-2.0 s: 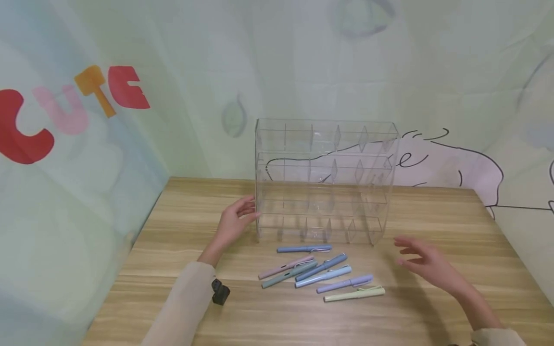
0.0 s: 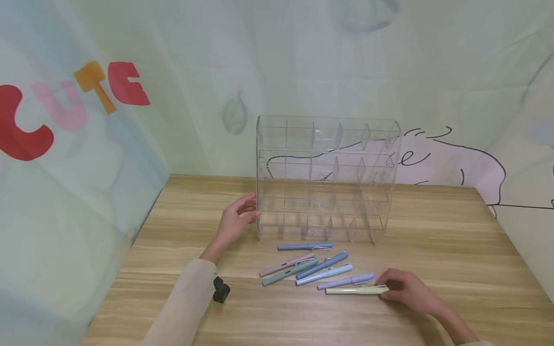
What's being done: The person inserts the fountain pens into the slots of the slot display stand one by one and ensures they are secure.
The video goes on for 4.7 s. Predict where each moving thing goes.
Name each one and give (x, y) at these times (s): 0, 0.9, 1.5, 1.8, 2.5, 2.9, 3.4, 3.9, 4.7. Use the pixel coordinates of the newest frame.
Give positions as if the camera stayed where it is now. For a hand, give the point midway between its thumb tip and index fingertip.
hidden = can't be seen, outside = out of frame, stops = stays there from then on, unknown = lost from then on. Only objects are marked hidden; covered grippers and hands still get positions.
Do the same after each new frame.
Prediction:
pale green fountain pen: (357, 290) (365, 283) (362, 240) (346, 219) (313, 193) (303, 182) (292, 189) (287, 191) (284, 194)
right hand: (367, 289) (375, 274) (372, 233) (355, 213) (323, 187) (311, 177) (295, 182) (287, 187) (286, 190)

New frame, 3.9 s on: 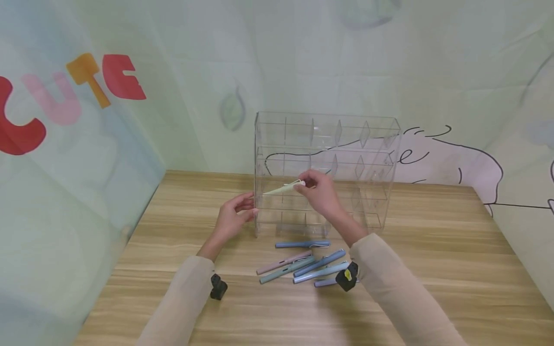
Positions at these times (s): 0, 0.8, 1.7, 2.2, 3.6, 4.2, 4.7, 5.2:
right hand: (285, 184) (284, 187) (287, 189) (289, 189) (348, 260) (352, 275) stops

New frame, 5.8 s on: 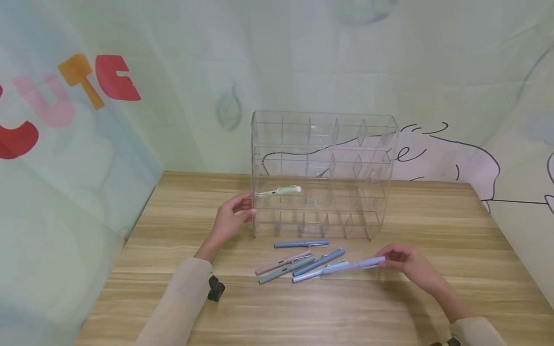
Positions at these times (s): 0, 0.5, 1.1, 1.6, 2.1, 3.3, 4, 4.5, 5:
lavender fountain pen: (353, 266) (355, 240) (341, 202) (328, 186) (313, 190) (305, 193) stops
right hand: (366, 259) (369, 233) (354, 199) (338, 185) (318, 191) (312, 192) (311, 190) (311, 190) (314, 194)

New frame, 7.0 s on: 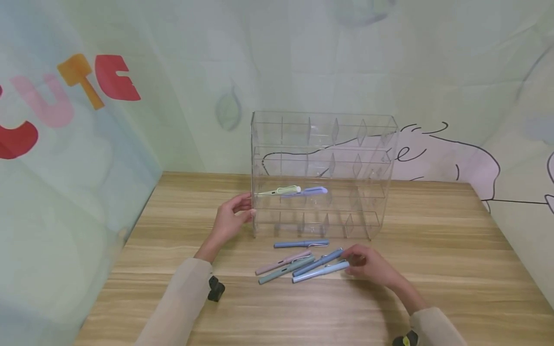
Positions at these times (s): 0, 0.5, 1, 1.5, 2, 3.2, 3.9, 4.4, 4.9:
light blue fountain pen: (321, 272) (321, 272) (321, 272) (322, 274) (324, 274) (348, 229) (353, 200) (350, 191) (339, 193)
right hand: (332, 263) (331, 264) (331, 265) (331, 269) (335, 268) (360, 226) (365, 199) (358, 190) (344, 192)

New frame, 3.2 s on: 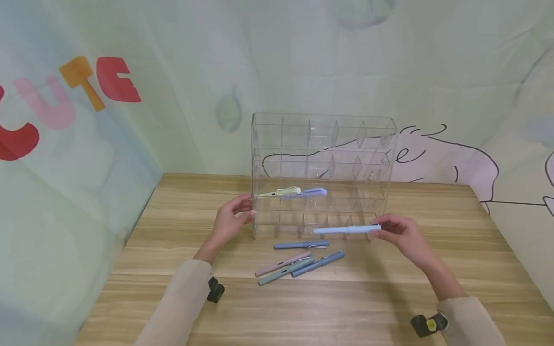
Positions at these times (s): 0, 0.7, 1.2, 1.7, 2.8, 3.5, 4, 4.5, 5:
light blue fountain pen: (348, 230) (353, 201) (350, 192) (339, 194) (334, 194) stops
right hand: (360, 227) (365, 200) (358, 192) (344, 193) (336, 190) (340, 189) (340, 192) (344, 196) (340, 228)

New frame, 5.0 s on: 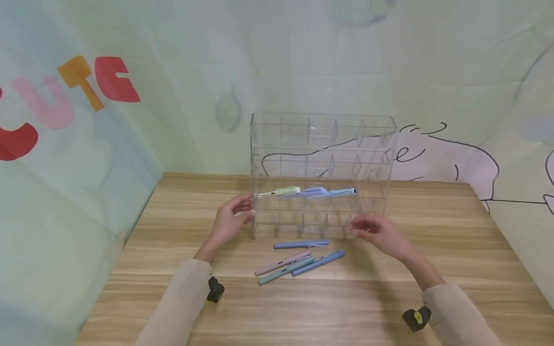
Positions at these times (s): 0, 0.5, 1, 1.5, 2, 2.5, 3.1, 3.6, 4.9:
right hand: (340, 228) (334, 249) (331, 252) (328, 254) (325, 253) (327, 254) (329, 260) stops

